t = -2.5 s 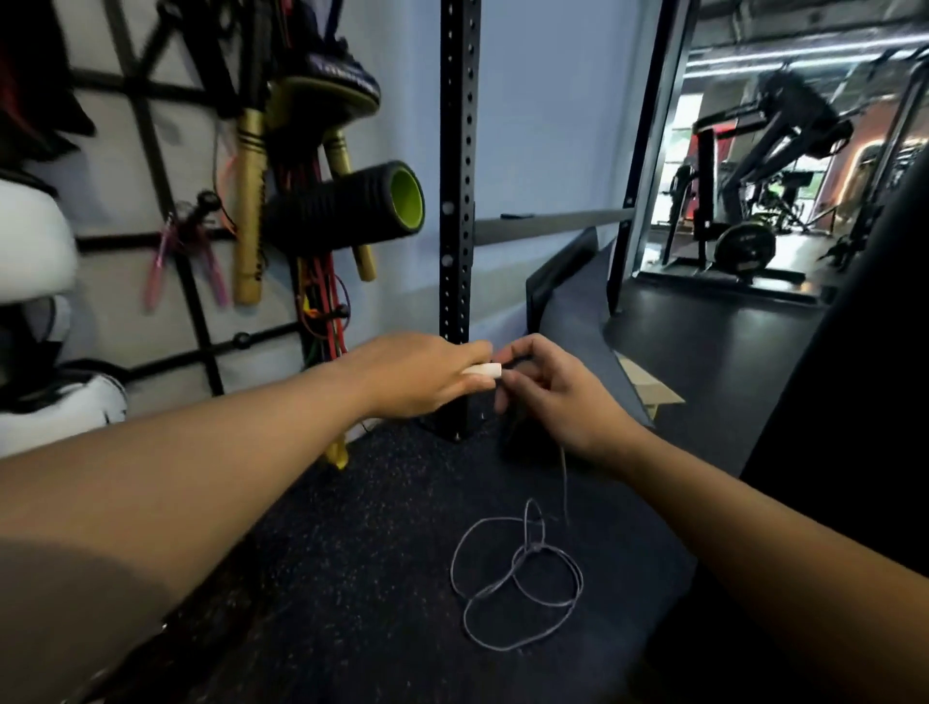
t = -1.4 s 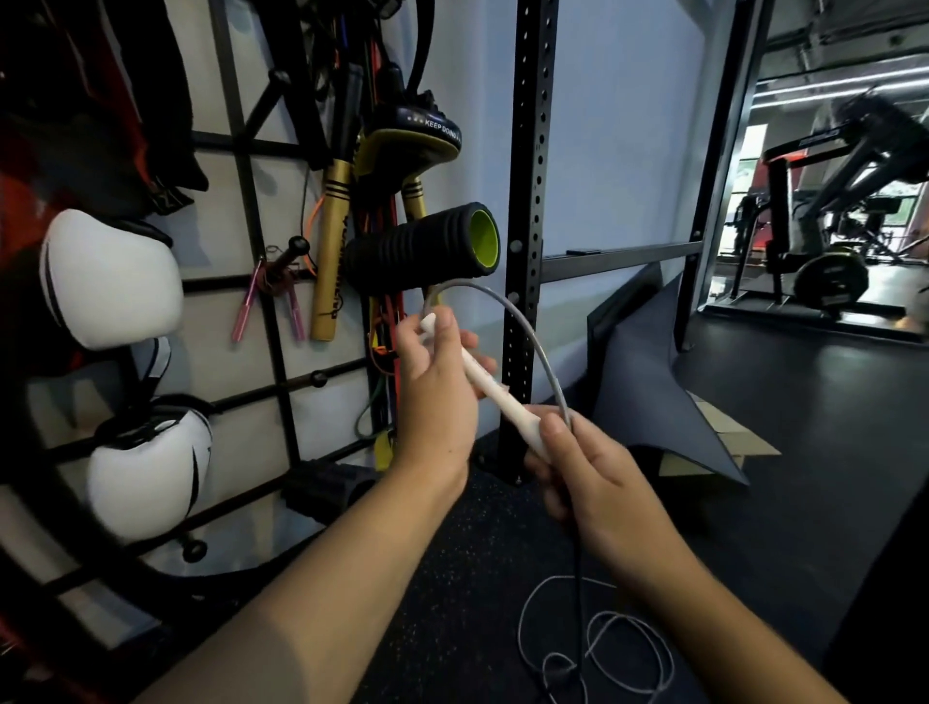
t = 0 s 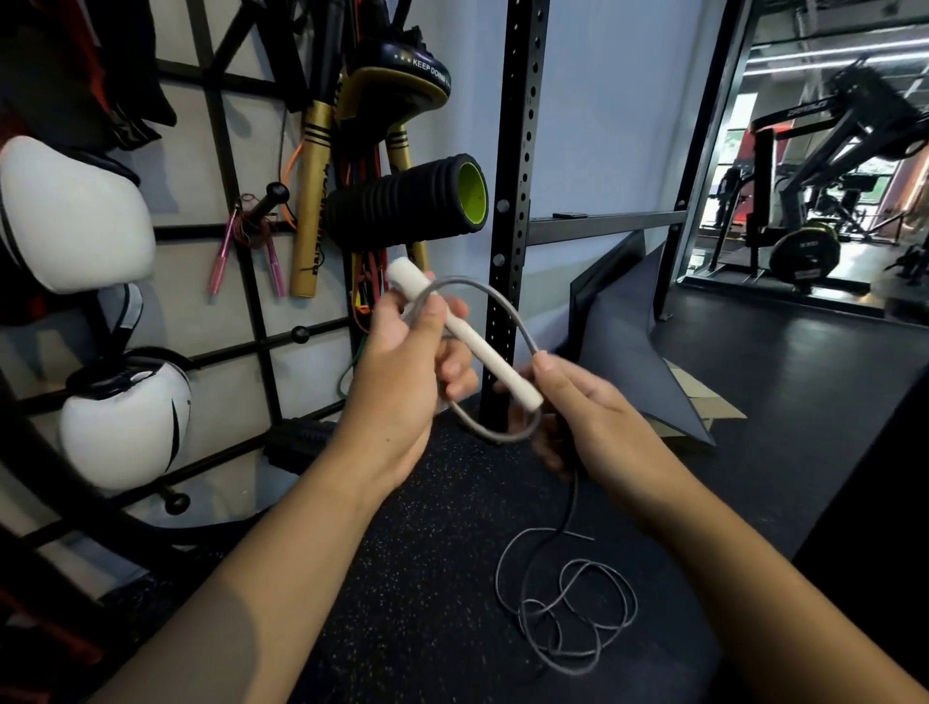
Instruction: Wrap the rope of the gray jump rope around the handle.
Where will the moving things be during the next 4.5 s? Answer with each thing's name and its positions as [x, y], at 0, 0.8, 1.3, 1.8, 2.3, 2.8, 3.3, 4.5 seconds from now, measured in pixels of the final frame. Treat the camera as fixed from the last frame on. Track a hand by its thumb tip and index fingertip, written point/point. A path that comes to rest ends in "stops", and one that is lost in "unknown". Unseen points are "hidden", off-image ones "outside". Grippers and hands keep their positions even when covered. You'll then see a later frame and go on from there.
gray jump rope with white handle: [473, 343] [523, 404] [450, 382] [489, 383] [485, 418] [449, 478] [454, 400] [475, 396]
left hand: [436, 300]/[449, 294] [520, 389]/[521, 430] [439, 305]/[469, 329] [478, 340]/[491, 352] [493, 361]/[479, 311] [530, 447]/[510, 451] [471, 317]/[487, 357] [529, 452]/[503, 432]
right hand: [535, 356]/[503, 388] [547, 377]/[531, 418] [575, 358]/[557, 403] [527, 366]/[518, 405] [540, 391]/[546, 412] [504, 401]/[512, 414] [587, 341]/[550, 397] [498, 392]/[529, 432]

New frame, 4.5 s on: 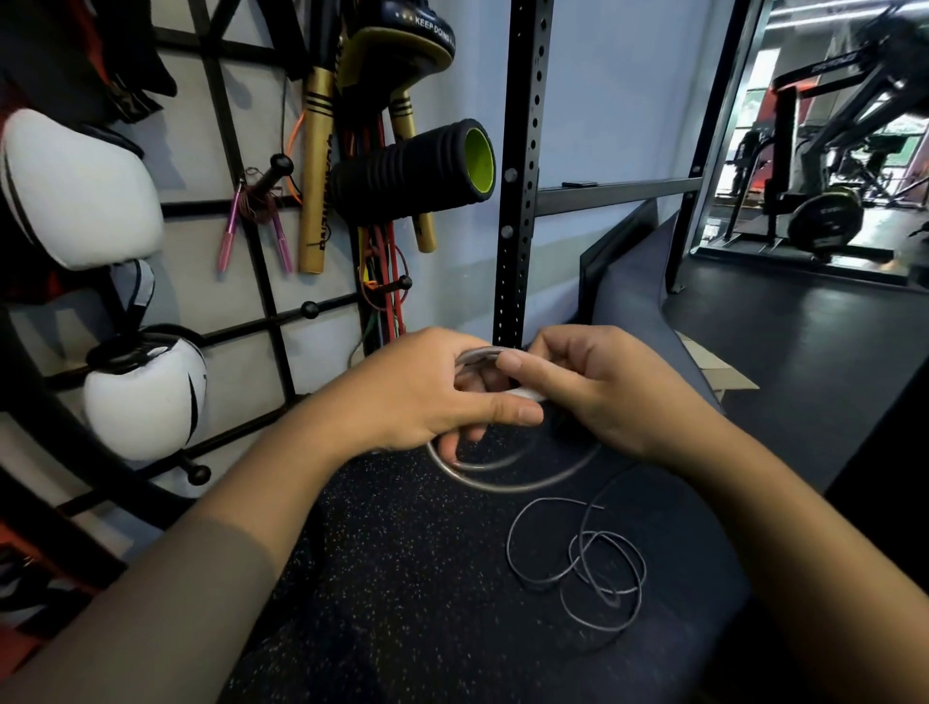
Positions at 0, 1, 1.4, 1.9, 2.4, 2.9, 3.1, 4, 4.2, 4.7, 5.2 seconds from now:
gray jump rope with white handle: [486, 359] [448, 344] [496, 330] [496, 420] [477, 445] [466, 316] [484, 299] [511, 401] [491, 308] [474, 362] [507, 420]
left hand: [541, 412]/[514, 394] [406, 267]/[444, 293] [483, 291]/[497, 311] [511, 363]/[494, 273] [533, 407]/[519, 387] [445, 283]/[455, 305] [468, 290]/[471, 302] [529, 413]/[508, 424] [470, 297]/[468, 337] [439, 289]/[472, 290] [538, 395]/[523, 265]
right hand: [510, 352]/[540, 394] [542, 321]/[474, 373] [538, 311]/[525, 327] [534, 381]/[548, 400] [543, 318]/[545, 337] [506, 334]/[477, 374] [522, 324]/[516, 385] [524, 334]/[551, 412] [585, 312]/[591, 381] [517, 332]/[480, 349] [539, 399]/[566, 406]

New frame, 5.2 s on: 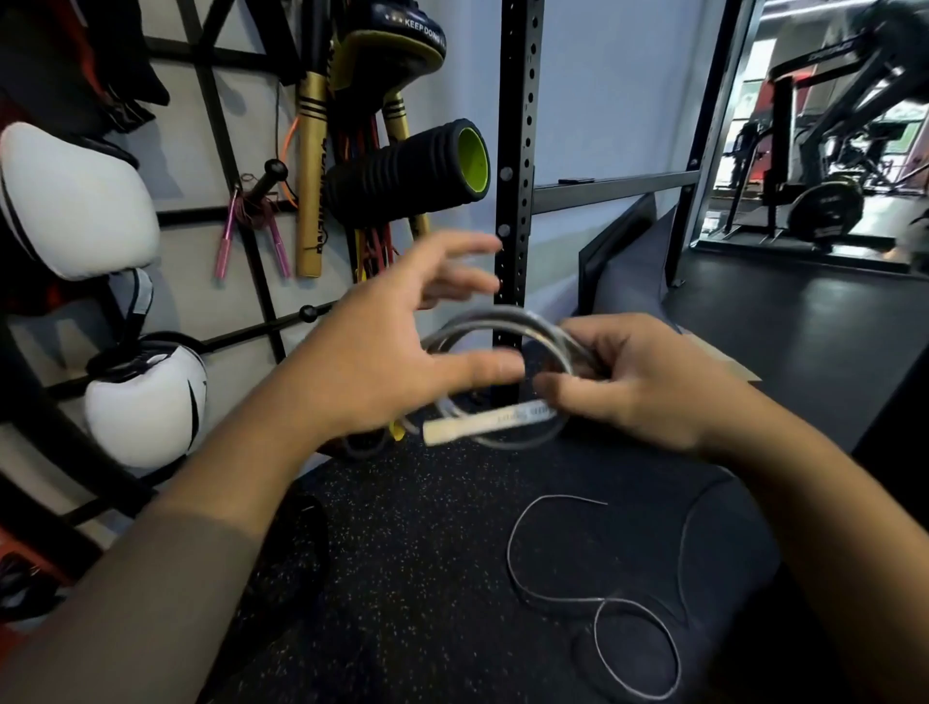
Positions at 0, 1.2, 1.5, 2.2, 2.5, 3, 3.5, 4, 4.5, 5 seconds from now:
gray jump rope with white handle: [501, 418] [473, 311] [452, 293] [493, 313] [480, 390] [495, 400] [463, 387] [506, 364] [506, 469] [531, 402]
left hand: [529, 393]/[512, 263] [462, 269]/[479, 288] [434, 270]/[445, 275] [474, 268]/[410, 231] [554, 439]/[531, 374] [545, 426]/[529, 418] [422, 295]/[468, 322] [485, 296]/[482, 280] [558, 468]/[568, 306] [537, 419]/[543, 361]
right hand: [532, 397]/[559, 403] [571, 296]/[584, 343] [533, 308]/[485, 362] [553, 296]/[552, 353] [488, 368]/[503, 417] [529, 319]/[593, 402] [497, 327]/[478, 356] [536, 341]/[549, 376] [516, 413]/[538, 381] [585, 273]/[569, 338]

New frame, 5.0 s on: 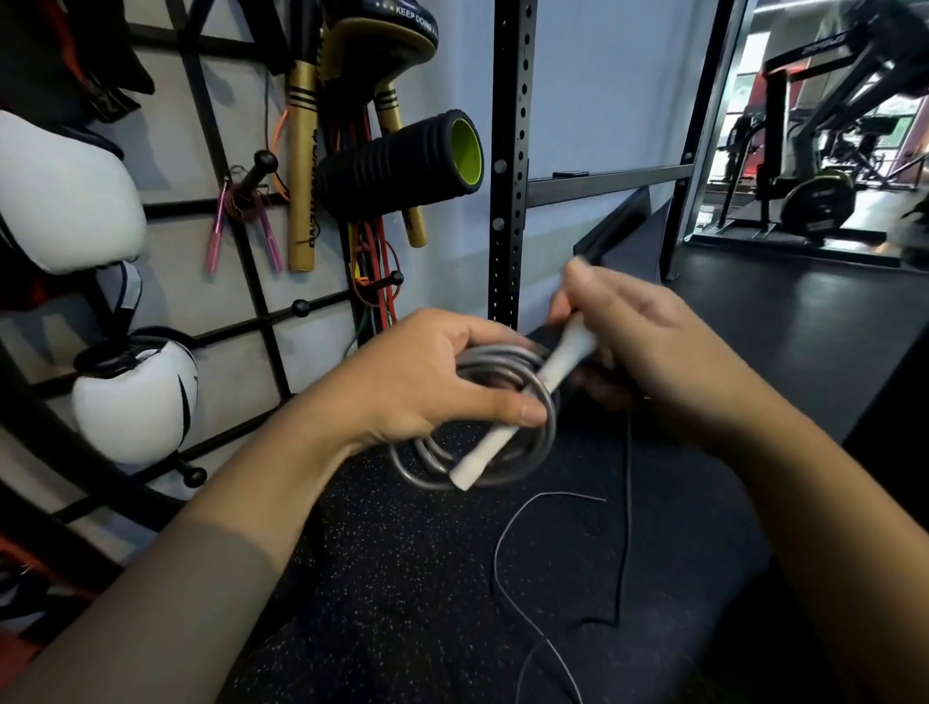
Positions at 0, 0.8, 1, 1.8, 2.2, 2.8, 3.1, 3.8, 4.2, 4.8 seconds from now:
gray jump rope with white handle: [525, 395] [500, 311] [485, 355] [452, 294] [456, 361] [492, 342] [503, 352] [504, 354] [476, 312] [522, 323]
left hand: [531, 411]/[537, 353] [490, 275]/[416, 254] [526, 304]/[438, 174] [472, 300]/[468, 326] [417, 272]/[470, 291] [478, 289]/[482, 302] [533, 427]/[529, 293] [496, 375]/[494, 363] [464, 283]/[479, 307] [584, 402]/[534, 232]
right hand: [579, 264]/[564, 330] [537, 298]/[530, 338] [523, 338]/[528, 360] [583, 288]/[575, 356] [528, 329]/[460, 376] [522, 332]/[521, 350] [530, 400]/[541, 398] [609, 260]/[581, 338] [496, 326]/[489, 356] [512, 349]/[516, 337]

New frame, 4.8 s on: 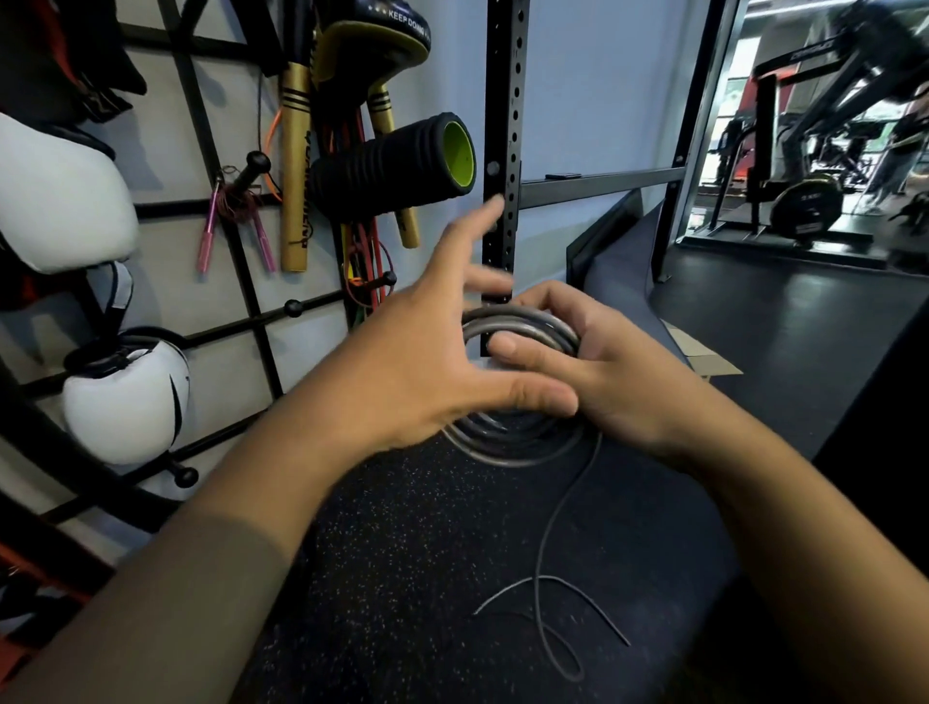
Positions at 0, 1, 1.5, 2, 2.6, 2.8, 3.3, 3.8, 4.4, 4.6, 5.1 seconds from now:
gray jump rope with white handle: [508, 322] [448, 376] [450, 350] [477, 341] [489, 402] [512, 426] [443, 285] [472, 317] [454, 361] [458, 356] [436, 363]
left hand: [566, 399]/[519, 234] [452, 244]/[454, 289] [426, 279]/[462, 297] [466, 300]/[465, 302] [516, 478]/[498, 423] [509, 456]/[496, 419] [425, 256]/[443, 270] [453, 276]/[344, 262] [505, 409]/[484, 397] [494, 377]/[476, 382] [412, 259]/[433, 293]
right hand: [498, 347]/[503, 337] [568, 301]/[573, 374] [474, 334]/[468, 344] [499, 328]/[493, 344] [493, 435]/[507, 396] [550, 286]/[534, 344] [533, 291]/[484, 347] [511, 305]/[510, 341] [481, 356]/[493, 336] [513, 331]/[500, 337] [515, 308]/[448, 348]

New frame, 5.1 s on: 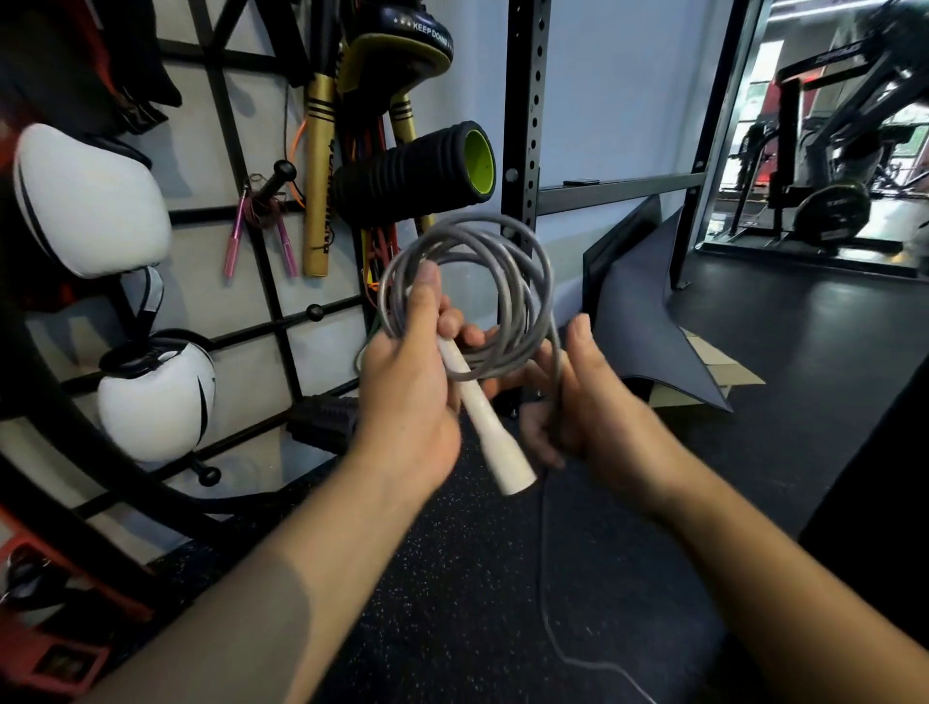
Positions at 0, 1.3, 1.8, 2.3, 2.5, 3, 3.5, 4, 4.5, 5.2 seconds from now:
gray jump rope with white handle: [462, 370] [506, 410] [477, 292] [508, 350] [499, 376] [503, 400] [465, 365] [485, 368] [511, 379] [508, 419]
left hand: [440, 268]/[460, 301] [544, 485]/[536, 414] [505, 295]/[482, 319] [534, 308]/[408, 189] [541, 422]/[530, 324] [543, 437]/[534, 418] [440, 268]/[460, 300] [469, 305]/[506, 340] [503, 322]/[455, 296] [538, 487]/[526, 431]
right hand: [542, 317]/[472, 355] [518, 406]/[538, 390] [531, 321]/[513, 354] [528, 363]/[521, 362] [516, 385]/[512, 348] [510, 361]/[523, 369] [568, 317]/[503, 350] [504, 360]/[500, 360] [532, 368]/[528, 378] [517, 446]/[529, 426]

